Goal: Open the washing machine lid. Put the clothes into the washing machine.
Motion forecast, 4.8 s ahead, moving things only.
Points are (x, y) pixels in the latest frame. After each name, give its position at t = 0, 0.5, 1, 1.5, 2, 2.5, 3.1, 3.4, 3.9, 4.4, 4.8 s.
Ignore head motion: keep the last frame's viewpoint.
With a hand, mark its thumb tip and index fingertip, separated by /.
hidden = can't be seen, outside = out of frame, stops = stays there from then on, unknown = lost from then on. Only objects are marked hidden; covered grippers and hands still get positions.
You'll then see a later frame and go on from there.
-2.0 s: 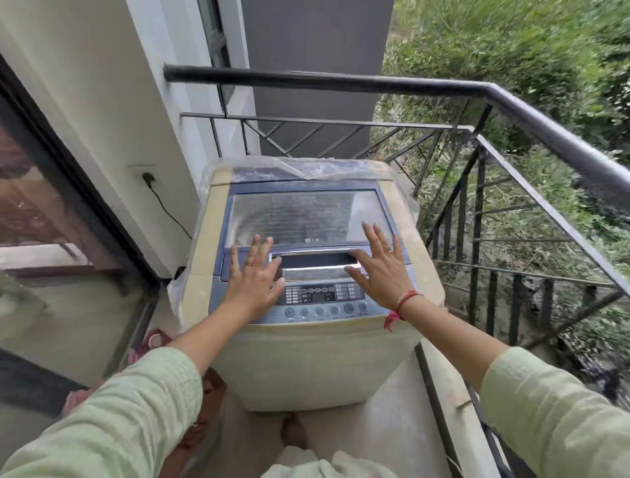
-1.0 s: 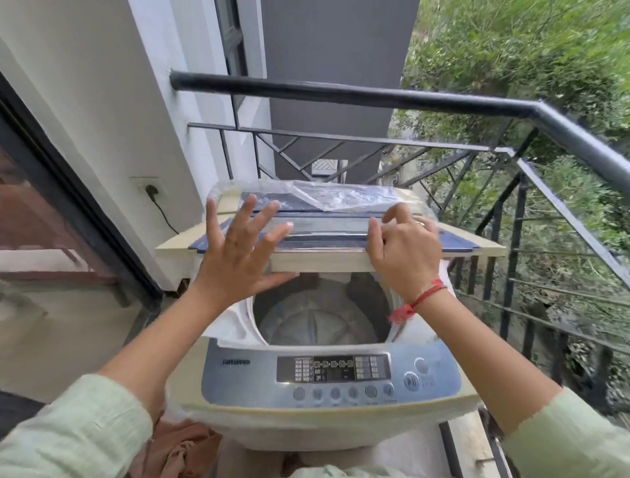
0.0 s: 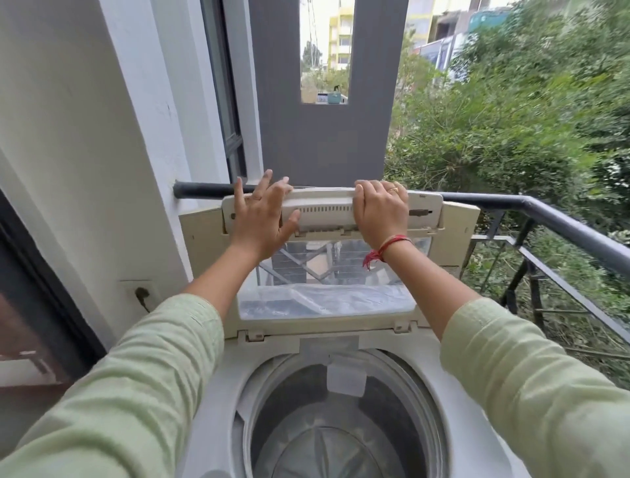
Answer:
washing machine lid with window: (332, 268) (326, 267) (333, 299) (332, 312) hidden hidden hidden hidden hidden hidden hidden
left hand: (299, 210)/(288, 194) (295, 201)/(288, 182) (292, 231)/(275, 187) (291, 237)/(266, 196) (276, 285)/(247, 237) outside unknown
right hand: (362, 186)/(359, 193) (349, 183)/(354, 180) (354, 192)/(369, 172) (347, 208)/(367, 180) (322, 273)/(336, 228) outside outside outside outside outside outside

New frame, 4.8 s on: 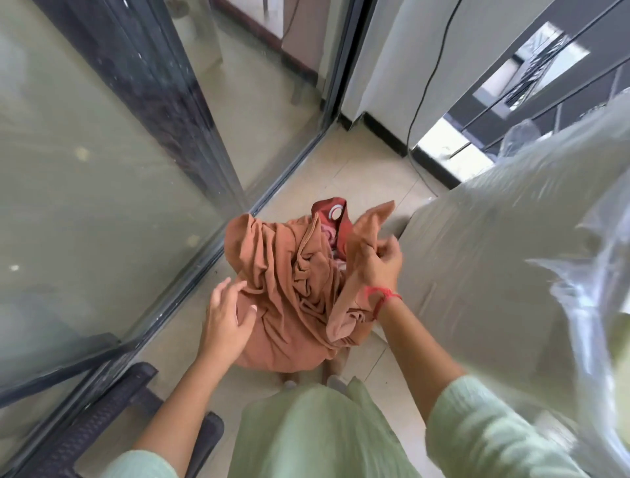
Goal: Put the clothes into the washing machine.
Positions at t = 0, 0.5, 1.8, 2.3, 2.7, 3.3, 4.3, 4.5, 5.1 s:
plain orange cloth: (295, 291) (313, 358) (306, 398) (273, 328) (305, 351) (316, 471) outside outside outside
left hand: (253, 308)/(246, 284) (279, 263)/(281, 242) outside/(2, 50) unknown
right hand: (365, 249)/(369, 251) (484, 302)/(505, 304) outside outside outside unknown

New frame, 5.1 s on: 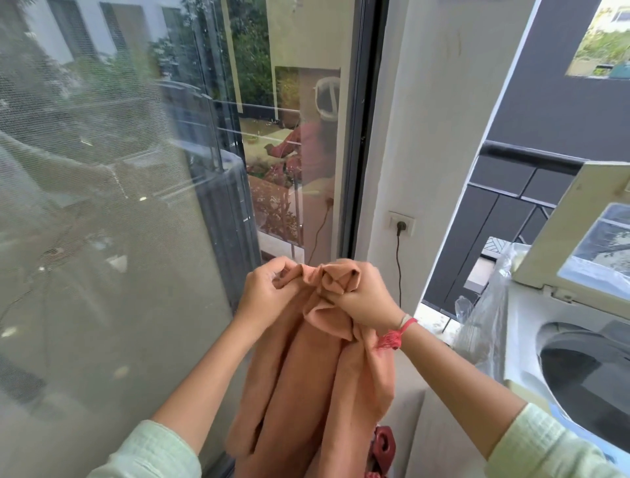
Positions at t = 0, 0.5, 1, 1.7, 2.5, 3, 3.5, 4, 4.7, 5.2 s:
plain orange cloth: (315, 370) (345, 328) (333, 358) (350, 360) (493, 287) outside (541, 385) (496, 401) (563, 388) (461, 393)
left hand: (313, 284)/(306, 284) (293, 243)/(299, 248) (320, 268)/(305, 268) (344, 241)/(353, 235) (472, 304)/(463, 277) outside outside/(613, 371) (469, 420)/(481, 362) (600, 416)/(571, 348) (461, 434)/(424, 363)
right hand: (324, 284)/(323, 276) (411, 237)/(427, 233) (342, 271)/(348, 253) (344, 280)/(360, 237) (586, 253)/(602, 220) outside outside/(611, 375) (564, 397)/(541, 372) outside (487, 375)/(475, 364)

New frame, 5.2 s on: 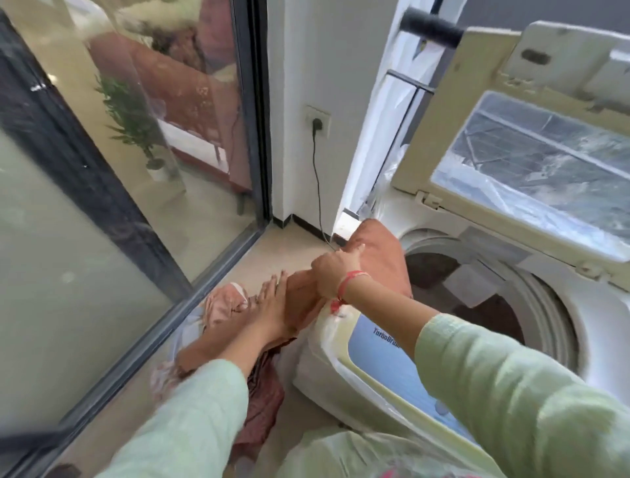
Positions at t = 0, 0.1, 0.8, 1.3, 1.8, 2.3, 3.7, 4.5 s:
plain orange cloth: (305, 294) (307, 290) (434, 269) (338, 270) (363, 267) (448, 291) (480, 296) (453, 322)
left hand: (304, 327)/(282, 268) (303, 320)/(282, 268) (437, 288)/(442, 243) (300, 312)/(300, 246) (322, 266)/(343, 256) (456, 328)/(460, 301) (429, 311)/(434, 304) (287, 313)/(277, 299)
right hand: (325, 278)/(321, 268) (328, 273)/(323, 267) (540, 308)/(552, 289) (327, 264)/(339, 216) (394, 284)/(387, 270) (506, 337)/(497, 316) (544, 347)/(539, 301) (387, 300)/(377, 287)

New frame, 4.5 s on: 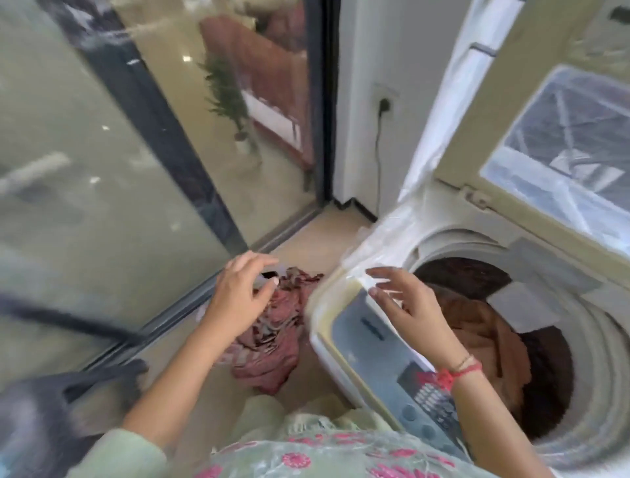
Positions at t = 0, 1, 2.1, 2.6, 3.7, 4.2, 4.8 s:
red leaf-patterned cloth: (274, 335) (243, 311) (165, 248) (178, 216) (191, 143) (420, 176) (387, 299)
left hand: (275, 279)/(275, 266) (199, 324)/(205, 309) (189, 271)/(198, 196) (168, 132)/(163, 137) outside outside (457, 243)/(478, 176)
right hand: (371, 289)/(364, 274) (241, 324)/(264, 307) (196, 211)/(184, 207) (257, 214)/(264, 214) outside unknown

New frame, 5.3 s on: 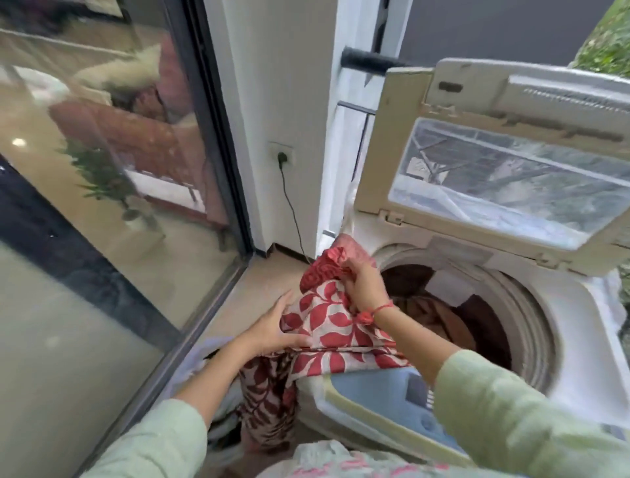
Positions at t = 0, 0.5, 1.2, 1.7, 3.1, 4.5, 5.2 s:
red leaf-patterned cloth: (320, 330) (357, 326) (325, 346) (307, 328) (288, 322) (325, 304) (410, 290)
left hand: (314, 343)/(293, 290) (318, 339)/(303, 288) (294, 383)/(261, 329) (251, 357)/(253, 342) (265, 364)/(251, 331) (284, 296)/(243, 290) (375, 284)/(381, 271)
right hand: (348, 272)/(346, 259) (461, 323)/(464, 308) (329, 290)/(344, 297) (321, 341)/(312, 302) (283, 318)/(285, 279) (313, 294)/(320, 237) (491, 258)/(484, 255)

